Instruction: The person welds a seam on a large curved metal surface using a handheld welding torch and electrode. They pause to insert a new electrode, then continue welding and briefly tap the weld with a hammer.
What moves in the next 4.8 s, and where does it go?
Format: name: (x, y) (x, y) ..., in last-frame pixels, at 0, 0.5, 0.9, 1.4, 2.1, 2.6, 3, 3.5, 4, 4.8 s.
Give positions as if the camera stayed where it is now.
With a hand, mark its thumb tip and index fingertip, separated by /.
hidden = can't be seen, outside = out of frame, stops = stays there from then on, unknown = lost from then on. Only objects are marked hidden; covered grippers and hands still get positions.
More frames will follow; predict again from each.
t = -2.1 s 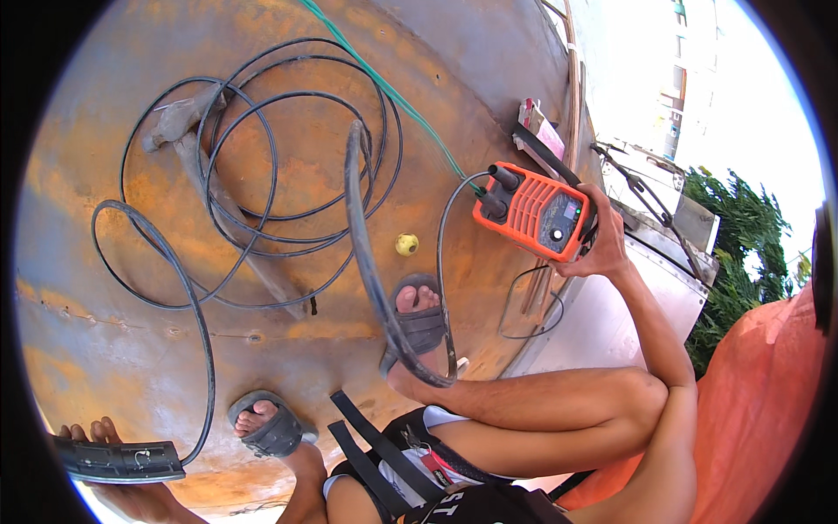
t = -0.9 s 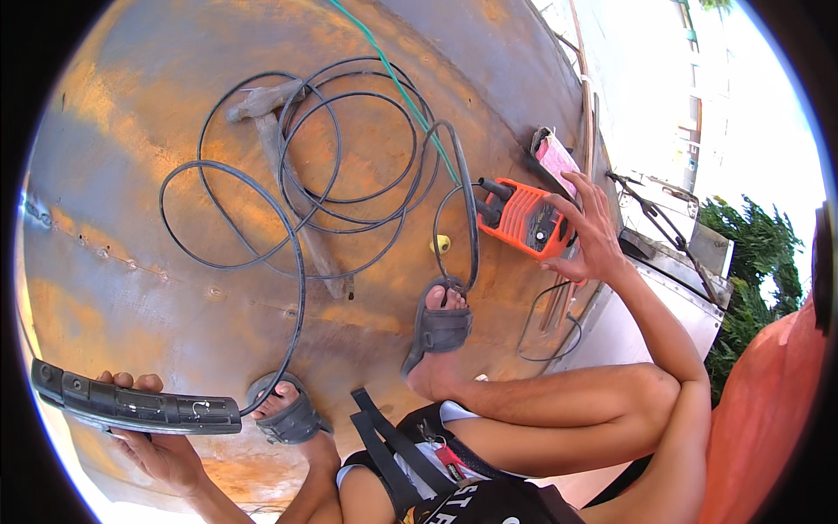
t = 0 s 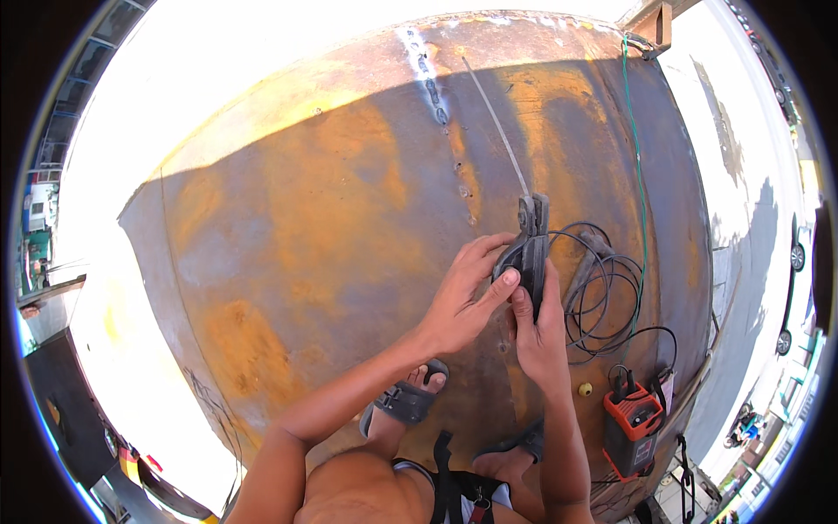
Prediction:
black electrode holder with welding rod: (530, 249) (508, 260) (500, 260) (498, 256) (498, 256) (497, 254) (497, 257) (496, 256) (496, 258) (503, 260)
left hand: (514, 287)/(515, 248) (494, 300)/(493, 246) stops
right hand: (514, 287)/(534, 250) (509, 288)/(527, 247) (503, 289)/(521, 245) (503, 284)/(520, 241) (502, 286)/(520, 242) (500, 283)/(520, 240) (501, 286)/(520, 243) stops

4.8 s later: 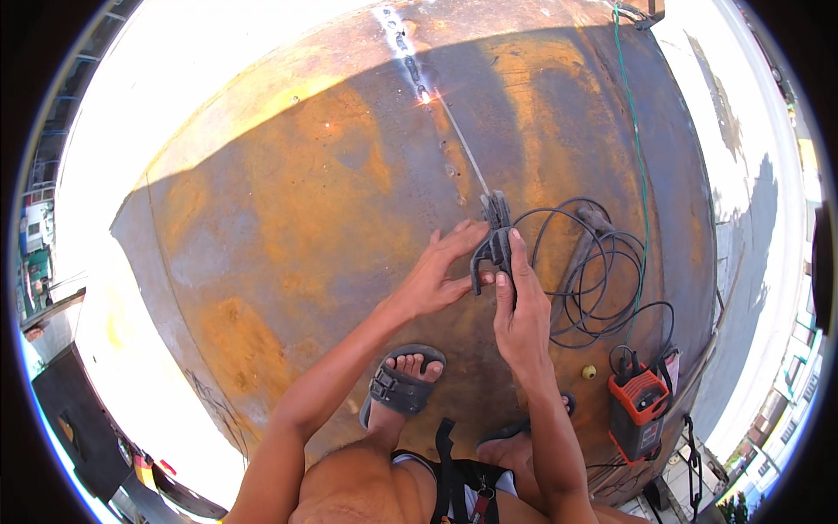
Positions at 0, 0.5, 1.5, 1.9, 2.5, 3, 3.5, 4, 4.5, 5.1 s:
black electrode holder with welding rod: (499, 242) (488, 242) (487, 246) (488, 242) (488, 239) (486, 235) stops
left hand: (487, 282)/(483, 227) (481, 283)/(477, 230) (482, 286)/(478, 234) (481, 282)/(476, 230) (483, 279)/(478, 227) (482, 273)/(478, 228) (481, 271)/(479, 226) stops
right hand: (500, 275)/(516, 229) (493, 274)/(506, 228) (492, 278)/(504, 232) (492, 273)/(504, 228) (491, 272)/(506, 224) (490, 268)/(503, 220) stops

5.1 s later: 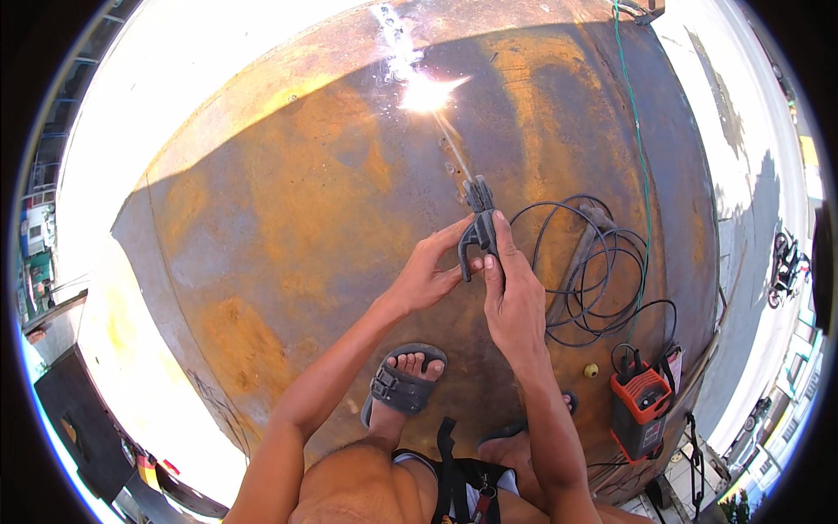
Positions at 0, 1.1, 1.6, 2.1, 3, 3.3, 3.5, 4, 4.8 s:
black electrode holder with welding rod: (483, 227) (499, 241) (492, 241) (486, 225) (476, 211) (479, 214) stops
left hand: (480, 264)/(475, 212) (481, 284)/(481, 232) (477, 280)/(481, 232) (477, 267)/(480, 221) (472, 252)/(473, 209) (476, 256)/(477, 212) (477, 258)/(477, 212) unknown
right hand: (489, 260)/(500, 211) (469, 285)/(520, 221) (491, 266)/(508, 226) (489, 251)/(502, 203) (480, 237)/(493, 187) (483, 242)/(495, 191) stops

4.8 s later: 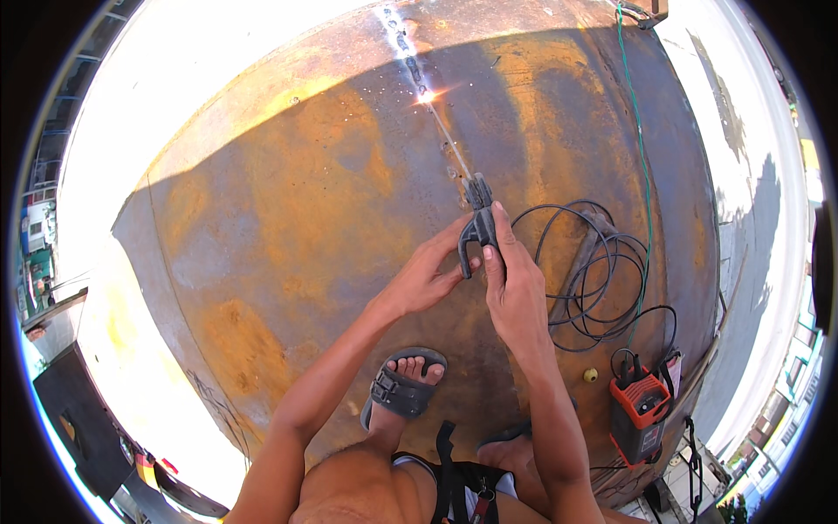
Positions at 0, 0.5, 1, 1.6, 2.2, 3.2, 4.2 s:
black electrode holder with welding rod: (482, 223) (481, 223) (500, 241) (491, 243) stops
left hand: (481, 265)/(481, 220) (481, 265)/(483, 220) (479, 281)/(489, 237) (474, 283)/(484, 242) stops
right hand: (487, 251)/(500, 201) (486, 251)/(499, 200) (493, 269)/(518, 221) (469, 281)/(508, 222) stops

